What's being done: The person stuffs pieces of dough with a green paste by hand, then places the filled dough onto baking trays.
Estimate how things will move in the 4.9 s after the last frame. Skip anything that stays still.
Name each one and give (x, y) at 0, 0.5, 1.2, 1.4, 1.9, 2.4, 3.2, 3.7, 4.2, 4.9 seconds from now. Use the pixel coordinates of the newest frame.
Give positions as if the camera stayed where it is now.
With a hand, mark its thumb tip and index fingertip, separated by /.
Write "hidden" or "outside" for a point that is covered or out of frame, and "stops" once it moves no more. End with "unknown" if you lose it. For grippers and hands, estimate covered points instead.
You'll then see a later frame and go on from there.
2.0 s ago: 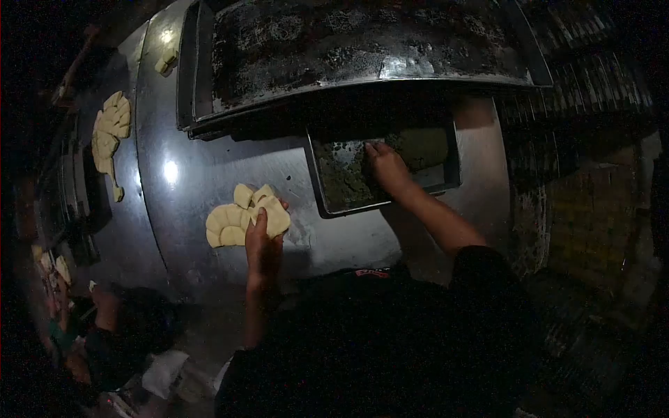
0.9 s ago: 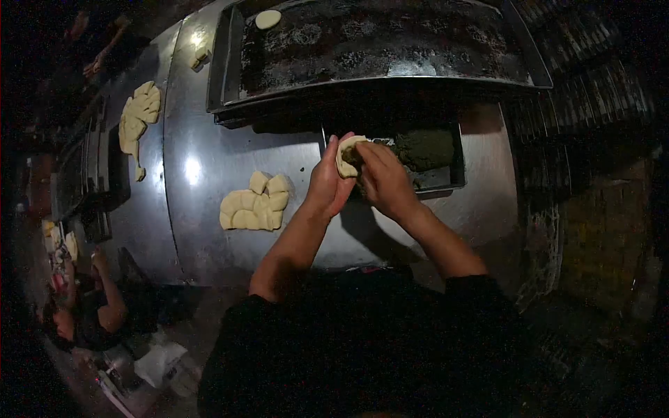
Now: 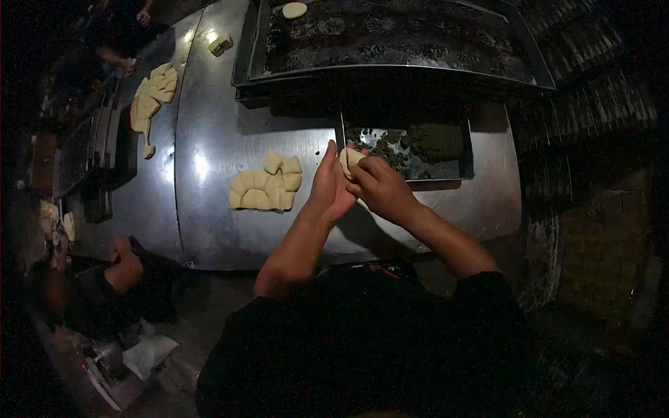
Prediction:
pale dough piece: (351, 161) (365, 123) (345, 177) (345, 222) (311, 240) (336, 218) (338, 223) (279, 37) (290, 56) (290, 56)
pale dough piece: (272, 162) (272, 162) (272, 162) (272, 162) (272, 162) (272, 162) (274, 160) (220, 169) (243, 199) (315, 196)
left hand: (340, 148)/(359, 142) (360, 112)/(357, 92) (321, 178)/(334, 169) (313, 214)/(330, 208) (267, 218)/(303, 226) (288, 222)/(298, 221) (280, 168)/(268, 160) (228, 171)/(220, 162) (217, 211)/(242, 189) (297, 189)/(315, 186)
right hand: (358, 185)/(353, 173) (368, 127)/(376, 115) (355, 203)/(353, 186) (338, 241)/(339, 228) (291, 280)/(296, 258) (334, 230)/(333, 226) (337, 225)/(336, 211) (271, 45)/(267, 30) (253, 200)/(250, 183) (320, 232)/(310, 219)

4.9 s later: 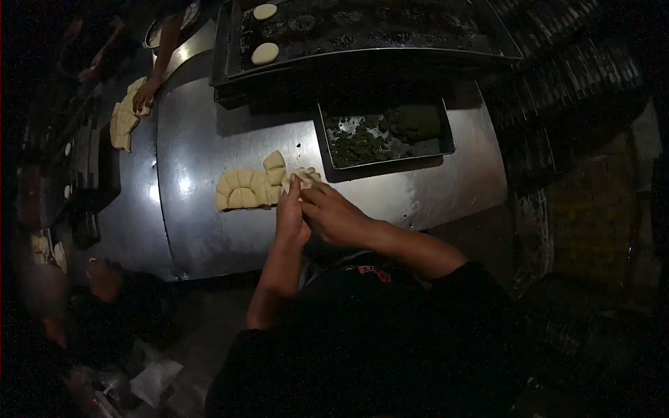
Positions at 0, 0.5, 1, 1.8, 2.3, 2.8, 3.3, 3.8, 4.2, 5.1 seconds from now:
pale dough piece: (301, 182) (279, 176) (284, 151) (347, 103) (335, 108) (338, 125) (327, 203) (316, 262) (299, 255) (316, 229)
left hand: (283, 177)/(300, 174) (271, 168)/(276, 169) (267, 139)/(283, 138) (340, 98)/(350, 97) (320, 101)/(334, 99) (333, 128)/(334, 104) (301, 226)/(304, 181) (292, 244)/(311, 234) (255, 216)/(295, 219) (256, 238)/(259, 233)
right hand: (310, 216)/(299, 204) (365, 145)/(363, 141) (356, 147)/(354, 145) (350, 136)/(349, 102) (343, 122)/(343, 110) (354, 133)/(357, 121) (338, 218)/(337, 194) (319, 263)/(322, 249) (304, 268)/(299, 251) (294, 201)/(295, 184)

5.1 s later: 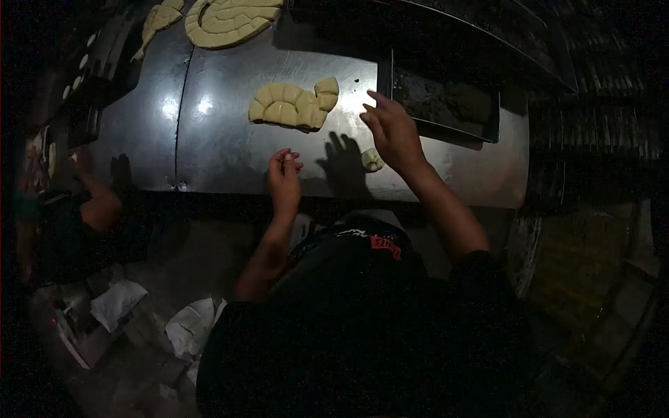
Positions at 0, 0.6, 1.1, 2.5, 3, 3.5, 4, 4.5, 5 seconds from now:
pale dough piece: (372, 160) (369, 165) outside outside stops
pale dough piece: (326, 87) (332, 84) (300, 48) (350, 110) (375, 69) (431, 60) (426, 85) (431, 94) (463, 46)
lump of green paste: hidden hidden hidden hidden (437, 111) (429, 63) (426, 88) (427, 94) hidden
left hand: (290, 156)/(292, 153) (338, 91)/(326, 78) (306, 47)/(297, 46) (340, 96)/(350, 99) (363, 53)/(371, 59) (420, 46)/(431, 52) (423, 75)/(424, 66) (418, 72)/(431, 84) (461, 53)/(442, 24)
right hand: (361, 122)/(363, 108) (375, 167)/(375, 150) outside (461, 107)/(467, 97) (445, 112)/(447, 113) (432, 78)/(431, 59) (454, 103)/(453, 78) (419, 118)/(424, 106) (457, 62)/(463, 53)

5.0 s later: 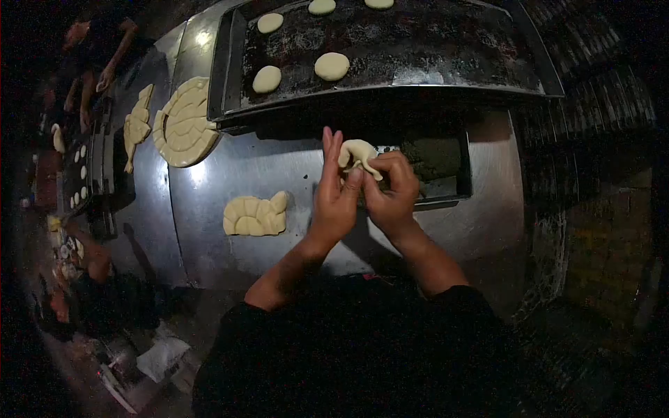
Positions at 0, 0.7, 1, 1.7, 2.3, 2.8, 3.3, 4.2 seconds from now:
pale dough piece: (359, 157) (338, 238) (305, 274) (310, 273) (326, 263) (337, 257) (393, 59) (394, 62)
pale dough piece: (279, 201) (279, 201) (279, 201) (279, 201) (279, 201) (288, 210) (262, 236) (272, 311)
left hand: (358, 169)/(332, 131) (307, 233)/(323, 228) (254, 268)/(286, 252) (295, 249)/(316, 263) (246, 248)/(244, 240) (287, 218)/(290, 202) (250, 244)/(240, 221) (238, 317)/(264, 307)
right hand: (361, 174)/(368, 157) (337, 263)/(339, 243) (298, 301)/(304, 290) (299, 305)/(295, 301) (300, 248)/(300, 227) (341, 259)/(340, 242) (381, 81)/(380, 71) (265, 321)/(271, 312)

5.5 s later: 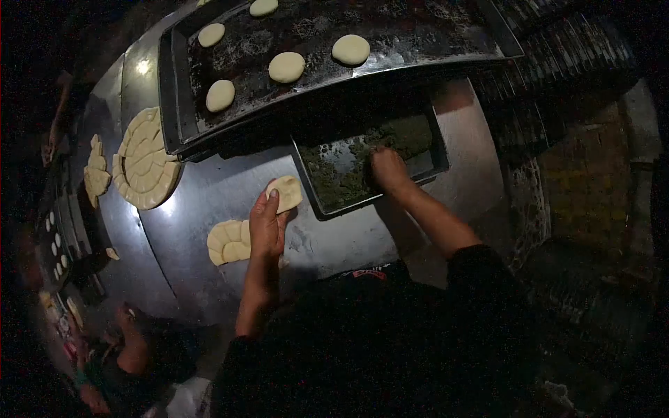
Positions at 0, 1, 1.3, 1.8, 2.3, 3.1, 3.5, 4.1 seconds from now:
pale dough piece: (284, 193) (326, 174) (312, 178) (331, 217) (338, 192) (308, 235) (319, 231) (417, 36)
lump of green paste: (373, 158) (344, 180) hidden hidden hidden hidden hidden hidden
left hand: (273, 190)/(279, 180) (332, 186)/(325, 166) (312, 211)/(320, 186) (335, 285)/(333, 255) (336, 364)/(304, 305) (267, 325)/(301, 314) (276, 300)/(310, 298) (274, 270)/(255, 269)
right hand: (378, 163)/(377, 159) (342, 191)/(344, 172) (335, 219)/(329, 203) (356, 299)/(359, 281) (350, 304)/(356, 291) (325, 363)/(332, 352) (317, 334)/(313, 329) (299, 260)/(291, 245)

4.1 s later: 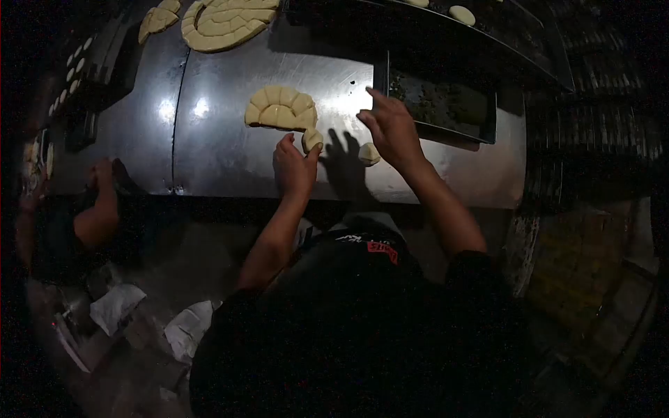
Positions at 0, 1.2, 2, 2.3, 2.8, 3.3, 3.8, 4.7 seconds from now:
pale dough piece: (311, 140) (394, 80) (367, 126) (360, 102) (348, 96) (402, 87) (405, 93) (444, 74)
lump of green paste: hidden hidden hidden hidden (435, 93) (417, 79) hidden hidden
left hand: (313, 146)/(292, 137) (399, 66)/(381, 39) (334, 82)/(346, 100) (355, 85)/(364, 91) (349, 77)/(354, 85) (391, 60)/(417, 72) (406, 80)/(412, 79) (456, 61)/(460, 55)
right hand: (361, 129)/(360, 112) (492, 36)/(496, 30) (390, 118)/(402, 120) (389, 130)/(391, 105) (440, 95)/(438, 91) (430, 90)/(430, 76) (420, 123)/(415, 88) (460, 76)/(474, 55)

